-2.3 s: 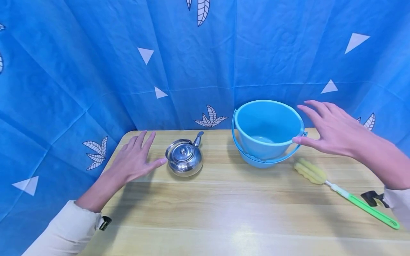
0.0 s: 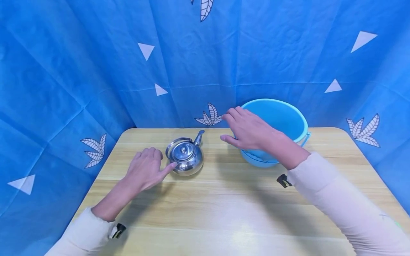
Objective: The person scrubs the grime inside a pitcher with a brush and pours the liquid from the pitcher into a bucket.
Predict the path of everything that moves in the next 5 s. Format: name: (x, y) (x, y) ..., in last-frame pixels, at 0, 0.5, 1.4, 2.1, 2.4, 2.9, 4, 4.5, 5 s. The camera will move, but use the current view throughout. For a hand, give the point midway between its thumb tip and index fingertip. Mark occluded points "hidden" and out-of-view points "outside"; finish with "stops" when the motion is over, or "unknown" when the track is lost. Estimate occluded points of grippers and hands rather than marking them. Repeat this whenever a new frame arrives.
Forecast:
stainless steel teapot: (186, 158) (186, 158) (186, 158) (186, 158) (187, 158) (187, 159) (194, 165) (200, 169) (204, 172)
round steel teapot lid: (184, 151) (184, 151) (184, 151) (183, 151) (183, 151) (184, 152) (192, 158) (197, 162) (201, 166)
left hand: (162, 163) (165, 164) (167, 163) (167, 162) (168, 163) (168, 163) (174, 165) (180, 167) (184, 169)
right hand: (220, 128) (206, 133) (192, 138) (191, 142) (190, 142) (195, 145) (204, 154) (211, 160) (217, 164)

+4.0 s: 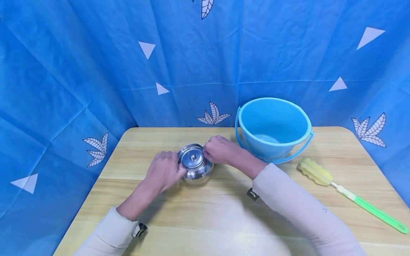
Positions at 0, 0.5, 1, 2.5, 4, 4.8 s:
stainless steel teapot: (195, 164) (201, 169) (205, 172) (221, 180) (226, 183) (226, 182)
round steel teapot lid: (193, 158) (198, 162) (202, 165) (220, 173) (225, 175) (226, 174)
left hand: (175, 165) (181, 166) (185, 168) (199, 174) (206, 174) (206, 174)
right hand: (205, 154) (212, 160) (218, 163) (238, 176) (245, 177) (237, 170)

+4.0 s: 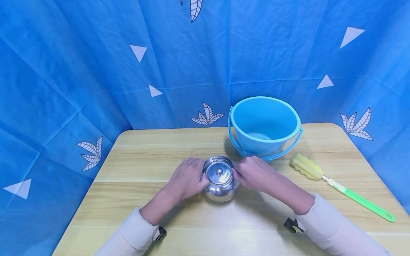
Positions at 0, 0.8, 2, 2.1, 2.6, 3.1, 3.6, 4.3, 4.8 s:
right hand: (238, 175) (230, 168) (217, 173) (217, 173) (215, 173) (215, 172) (215, 171) (219, 169) (222, 168)

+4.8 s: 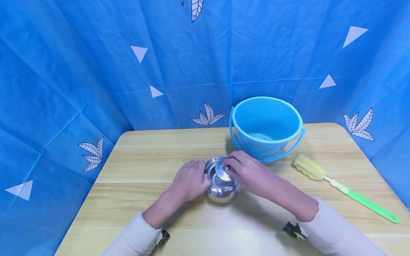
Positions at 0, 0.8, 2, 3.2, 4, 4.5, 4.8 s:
round steel teapot lid: (226, 169) (237, 168) (255, 167) (271, 170) (278, 173) stops
right hand: (224, 169) (234, 167) (254, 167) (271, 170) (277, 174) stops

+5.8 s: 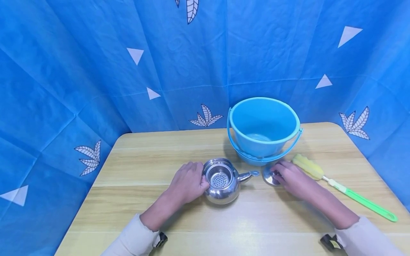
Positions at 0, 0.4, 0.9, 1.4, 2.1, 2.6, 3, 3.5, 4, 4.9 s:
right hand: (271, 175) (270, 175) (270, 175) (269, 174) (264, 174) (261, 173) (255, 172) (245, 170) (232, 169) (220, 169)

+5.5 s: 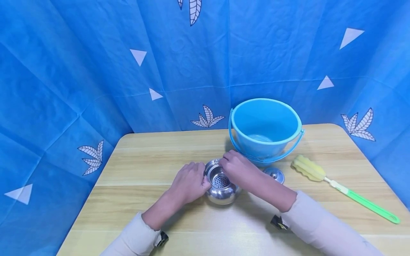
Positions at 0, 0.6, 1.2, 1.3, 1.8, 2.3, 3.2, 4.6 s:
perforated steel tea strainer: (220, 178) (220, 178) (220, 178) (220, 178) (220, 176) (220, 174) (219, 172) (232, 170)
right hand: (221, 167) (221, 164) (220, 163) (220, 163) (220, 162) (221, 163) (220, 161) (238, 160)

